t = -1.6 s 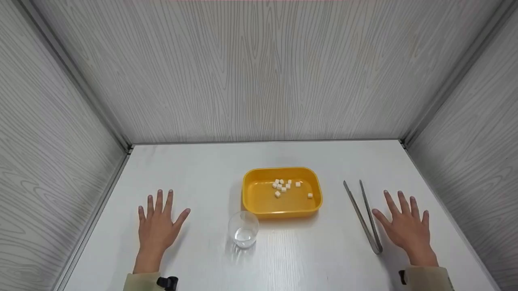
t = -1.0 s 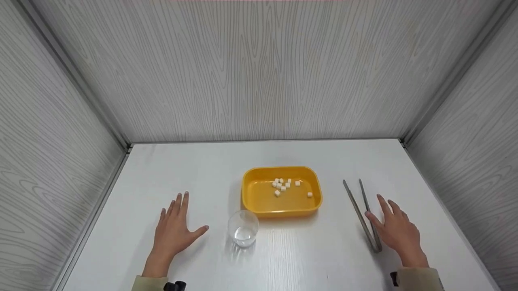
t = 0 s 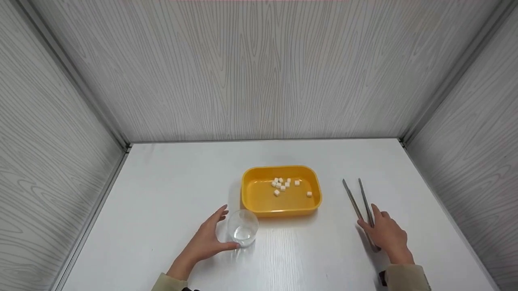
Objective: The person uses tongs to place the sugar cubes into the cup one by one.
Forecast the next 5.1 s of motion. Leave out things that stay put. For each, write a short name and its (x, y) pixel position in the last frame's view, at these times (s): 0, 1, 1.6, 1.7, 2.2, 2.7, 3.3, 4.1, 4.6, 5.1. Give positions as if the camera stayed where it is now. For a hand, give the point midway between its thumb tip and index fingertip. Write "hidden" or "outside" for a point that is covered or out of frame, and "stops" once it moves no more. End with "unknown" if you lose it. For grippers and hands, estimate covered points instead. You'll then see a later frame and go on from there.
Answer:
metal tongs: (363, 213) (363, 213) (364, 213) (364, 213) (366, 213) (369, 212) (370, 213) (358, 207) (340, 204) (327, 202)
left hand: (231, 219) (242, 220) stops
right hand: (362, 209) (363, 218) (365, 221) (365, 222) (371, 223) (376, 221) (372, 223) (358, 215) (341, 211) (329, 207)

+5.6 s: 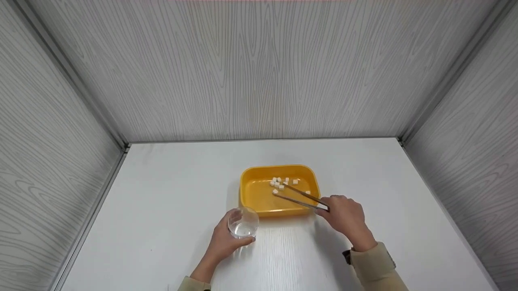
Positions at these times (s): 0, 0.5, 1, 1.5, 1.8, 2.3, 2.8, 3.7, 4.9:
metal tongs: (312, 202) (307, 200) (306, 199) (307, 199) (307, 199) (301, 197) (288, 208) (301, 199) (310, 195)
white sugar cube: (275, 192) (275, 192) (275, 192) (276, 191) (275, 189) (267, 186) (247, 201) hidden hidden
right hand: (314, 208) (311, 203) (310, 203) (310, 204) (310, 203) (308, 202) (295, 210) (306, 203) (313, 198)

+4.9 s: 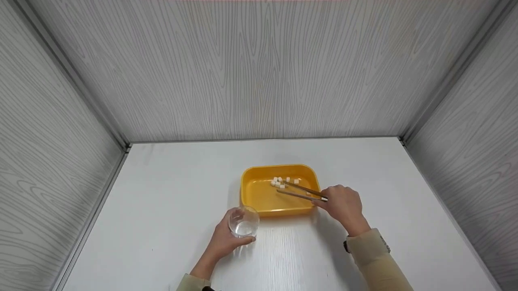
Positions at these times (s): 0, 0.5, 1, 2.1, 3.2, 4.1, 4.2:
metal tongs: (311, 195) (311, 194) (311, 195) (311, 194) (296, 203) (293, 206) (298, 202)
white sugar cube: (282, 187) (282, 187) (282, 187) (282, 187) (258, 194) hidden hidden
right hand: (314, 198) (314, 198) (314, 197) (315, 198) (304, 208) stops

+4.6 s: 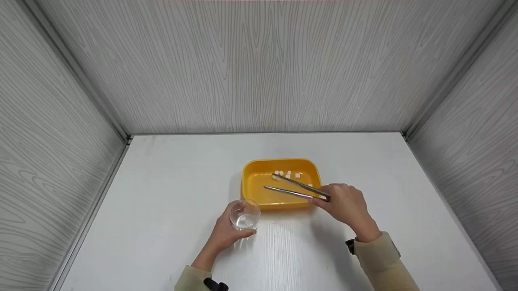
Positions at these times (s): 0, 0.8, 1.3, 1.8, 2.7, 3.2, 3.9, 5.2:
metal tongs: (306, 192) (312, 188) (315, 185) (311, 186) (307, 185) (308, 186) (309, 187) (299, 196)
white sugar cube: (279, 179) (279, 179) (279, 179) (279, 179) (279, 178) (278, 178) (277, 176) (258, 187)

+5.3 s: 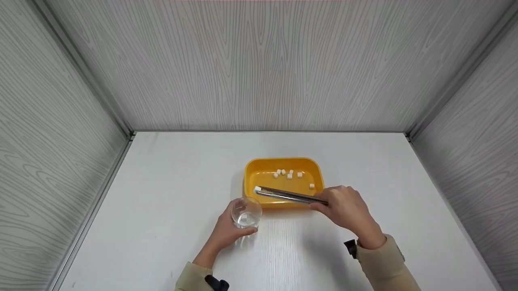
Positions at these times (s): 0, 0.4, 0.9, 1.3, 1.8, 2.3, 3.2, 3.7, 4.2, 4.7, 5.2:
metal tongs: (299, 198) (296, 203) (313, 189) (318, 186) (320, 187) (318, 187) (317, 185) (317, 186) (317, 186) (319, 185) (303, 196)
white sugar cube: (257, 189) (250, 219) hidden hidden hidden hidden hidden hidden hidden hidden hidden
white sugar cube: (290, 176) (290, 176) (290, 176) (290, 176) (290, 176) (290, 176) (290, 176) (289, 176) (289, 176) (287, 173) (264, 184)
right hand: (309, 204) (306, 209) (319, 198) (323, 195) (323, 193) (321, 192) (320, 191) (320, 191) (320, 191) (321, 191) (310, 202)

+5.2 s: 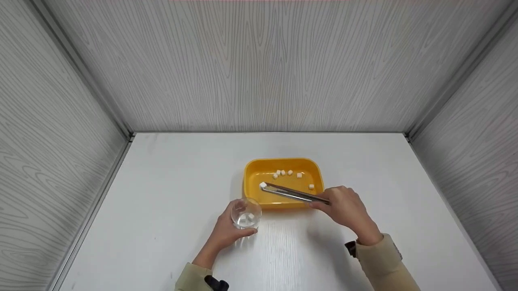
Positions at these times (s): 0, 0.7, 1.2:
metal tongs: (303, 196) (297, 203) (312, 191)

